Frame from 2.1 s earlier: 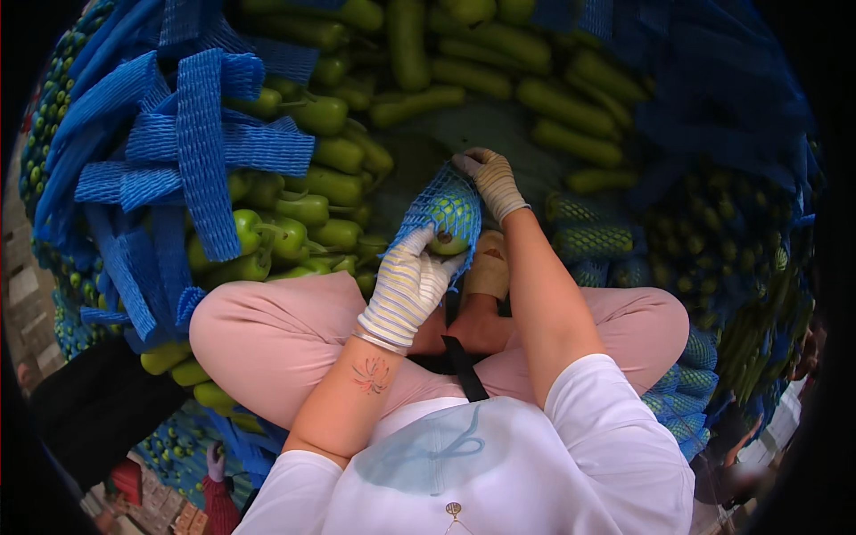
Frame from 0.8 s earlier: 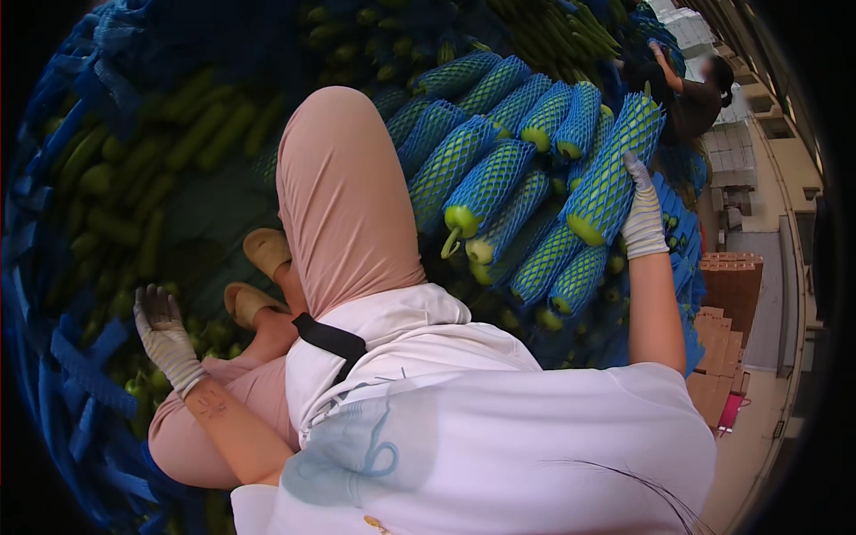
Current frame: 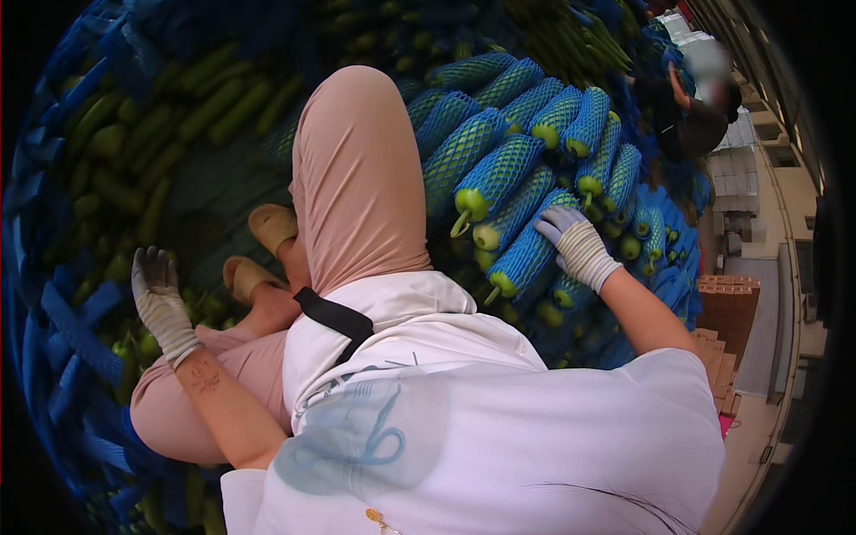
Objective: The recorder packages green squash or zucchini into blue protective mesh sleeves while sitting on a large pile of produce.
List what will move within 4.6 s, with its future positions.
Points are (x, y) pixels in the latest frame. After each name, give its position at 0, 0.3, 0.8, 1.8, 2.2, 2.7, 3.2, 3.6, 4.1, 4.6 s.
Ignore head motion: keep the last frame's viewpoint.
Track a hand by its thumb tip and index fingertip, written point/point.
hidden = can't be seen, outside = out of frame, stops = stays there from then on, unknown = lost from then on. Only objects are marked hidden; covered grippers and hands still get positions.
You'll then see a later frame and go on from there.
blue mesh sleeve: hidden hidden (67, 329) (181, 327) (197, 307) (190, 292) (201, 269) (191, 298) (159, 413) (170, 412)
left hand: (135, 269)/(140, 252) (148, 257)/(157, 242) (101, 344)/(76, 340) (200, 313)/(209, 295) (212, 313)/(215, 305) (222, 294)/(206, 274) (206, 282)/(205, 268) (168, 273)/(163, 261) (99, 375)/(82, 359) (125, 365)/(116, 348)
right hand: (561, 250)/(539, 222) (509, 207)/(486, 177) (226, 267)/(190, 270) (213, 328)/(192, 291) (216, 323)/(184, 269) (213, 260)/(204, 261) (213, 292)/(199, 290) (223, 339)/(222, 340) (167, 290)/(168, 297) (183, 273)/(195, 269)

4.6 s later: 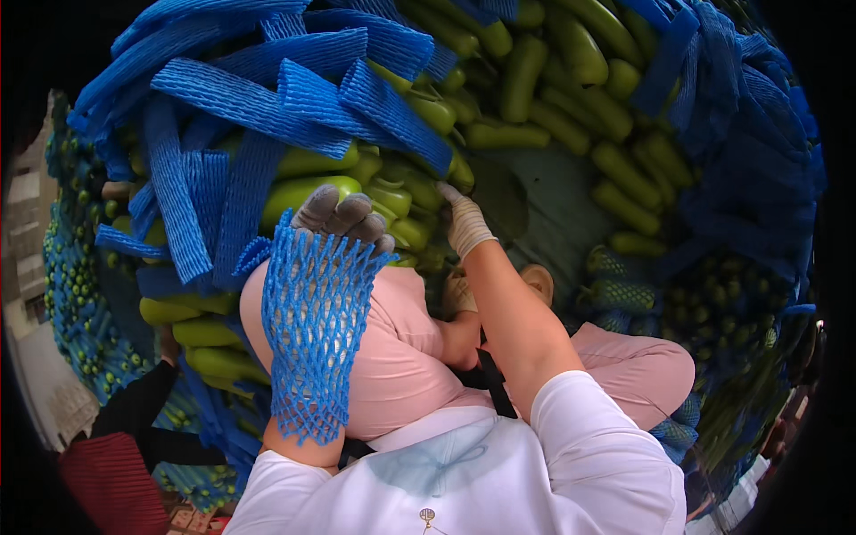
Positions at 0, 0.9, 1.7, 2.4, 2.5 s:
blue mesh sleeve: (316, 328) (350, 329) (322, 336) (354, 314) (354, 316)
green squash: (452, 166) hidden (408, 188) (427, 195) (422, 189)
left hand: (327, 207)/(346, 185) (330, 295)/(341, 268) (326, 232)/(354, 198) (403, 233)/(417, 204) (406, 232)/(418, 203)
right hand: (439, 186)/(442, 189) (425, 188)/(407, 204) (419, 191)/(447, 176) (454, 245)/(469, 201) (445, 242)/(460, 201)

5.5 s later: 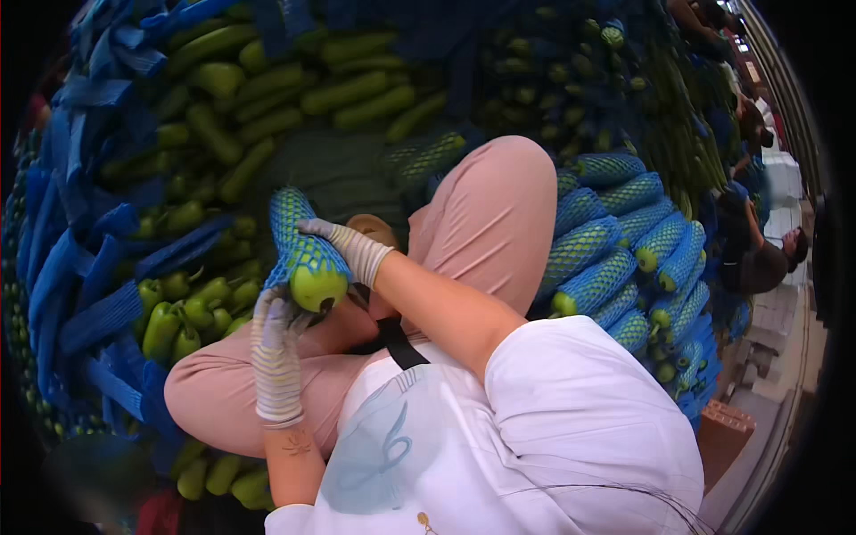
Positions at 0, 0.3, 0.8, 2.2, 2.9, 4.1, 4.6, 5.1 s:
blue mesh sleeve: (302, 243) (611, 249) (707, 373) hidden hidden hidden hidden hidden
green squash: (308, 254) (612, 246) (707, 373) hidden hidden hidden hidden hidden
blue mesh sleeve: hidden hidden hidden (223, 224) (236, 291) (317, 249) (267, 280) (221, 324)
left hand: (277, 306)/(283, 281) (187, 316)/(205, 290) (193, 307)/(208, 276) (276, 285)/(239, 263) (297, 285)/(290, 278) (267, 290)/(257, 265) (298, 282)/(278, 249) (179, 280)/(187, 237)
right hand: (299, 223)/(285, 246) (663, 292)/(619, 213) (691, 333)/(714, 335) (231, 224)/(234, 221) (276, 271)/(265, 253) (316, 307)/(311, 299) (305, 334)/(301, 332) (293, 376)/(289, 379)

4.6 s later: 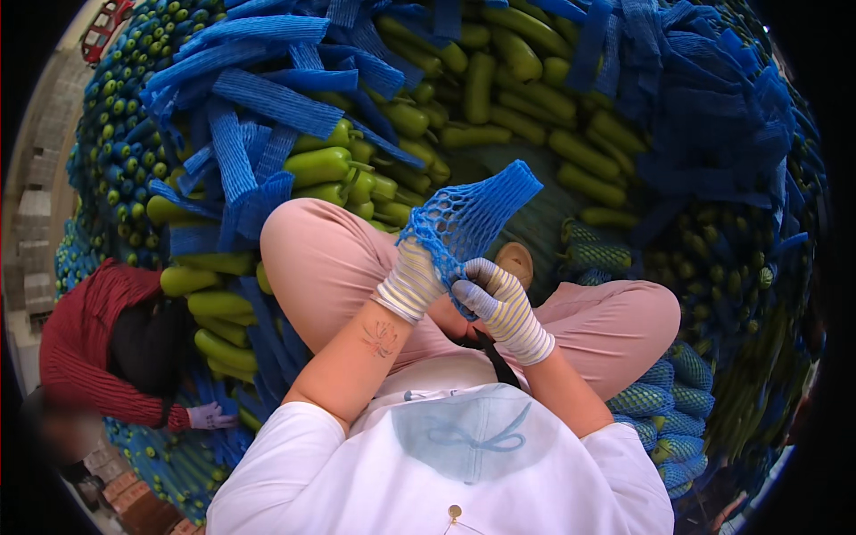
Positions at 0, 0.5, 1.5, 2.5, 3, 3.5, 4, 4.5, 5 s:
blue mesh sleeve: (465, 225) (399, 217) (404, 242) (453, 226) (470, 225) (688, 329) outside hidden hidden
green squash: hidden hidden (493, 189) (461, 219) (472, 229) (688, 329) outside hidden hidden
left hand: (480, 246)/(491, 213) (398, 156)/(432, 138) (447, 198)/(446, 183) (476, 231)/(487, 214) (475, 224)/(476, 222) (359, 170)/(407, 166) (395, 169)/(433, 173) (398, 194)/(425, 183) (415, 204)/(425, 200)
right hand: (460, 285)/(453, 280) (413, 304)/(403, 303) (532, 226)/(518, 209) (477, 175)/(479, 183) (480, 202)/(470, 223) (724, 340)/(696, 292) (652, 528)/outside (719, 358)/(735, 343) (663, 182)/(669, 187)

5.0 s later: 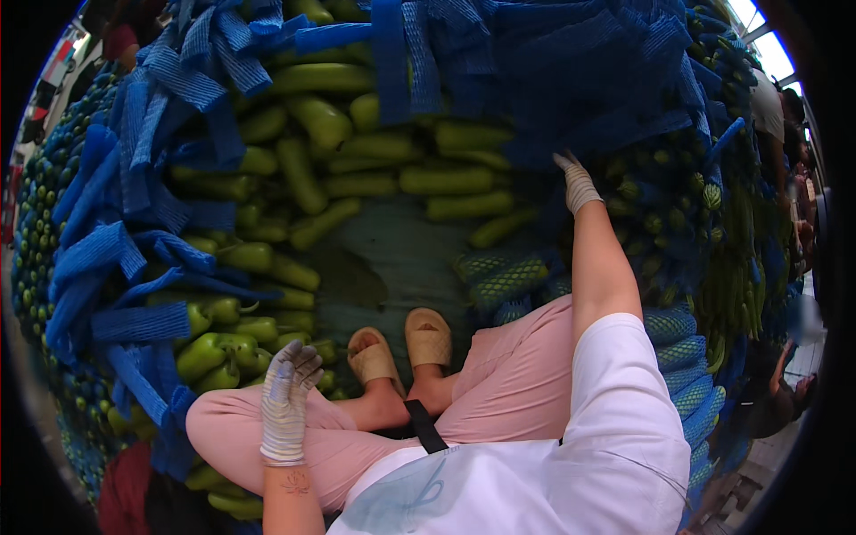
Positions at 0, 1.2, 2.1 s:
blue mesh sleeve: hidden (315, 410) (306, 378)
left hand: (283, 367)/(296, 345) (377, 461)/(370, 445) (331, 372)/(321, 340)
right hand: (549, 155)/(560, 152) (346, 395)/(333, 384) (321, 445)/(314, 439)

